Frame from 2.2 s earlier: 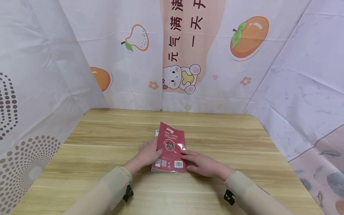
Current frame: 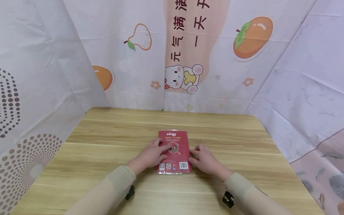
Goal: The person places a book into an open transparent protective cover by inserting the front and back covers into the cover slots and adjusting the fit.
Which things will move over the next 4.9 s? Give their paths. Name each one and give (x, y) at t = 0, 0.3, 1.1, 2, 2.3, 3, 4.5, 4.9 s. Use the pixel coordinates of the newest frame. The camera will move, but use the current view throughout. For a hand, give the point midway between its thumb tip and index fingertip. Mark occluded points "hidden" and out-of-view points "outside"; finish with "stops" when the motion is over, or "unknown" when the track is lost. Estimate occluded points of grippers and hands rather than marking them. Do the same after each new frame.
red paperback book in clear plastic cover: (174, 152) (174, 152) (174, 152) (172, 152) (170, 152) (167, 152) stops
right hand: (193, 156) (192, 155) (194, 155) (189, 152) (186, 150) (182, 150) (176, 152) (175, 151)

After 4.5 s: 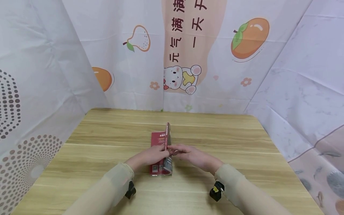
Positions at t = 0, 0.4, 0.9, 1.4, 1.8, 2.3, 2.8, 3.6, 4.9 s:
red paperback book in clear plastic cover: (164, 151) (164, 151) (167, 149) (172, 144) (176, 137) (181, 135) (184, 137) (179, 146) (180, 148)
left hand: (173, 154) (173, 153) (175, 149) (177, 142) (178, 139) (179, 137) (174, 144) (171, 154) (169, 158)
right hand: (175, 152) (174, 151) (176, 148) (181, 142) (187, 137) (191, 135) (195, 136) (190, 137) (191, 145)

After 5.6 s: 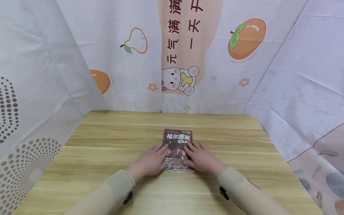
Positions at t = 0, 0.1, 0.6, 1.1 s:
right hand: (187, 156) (187, 159) stops

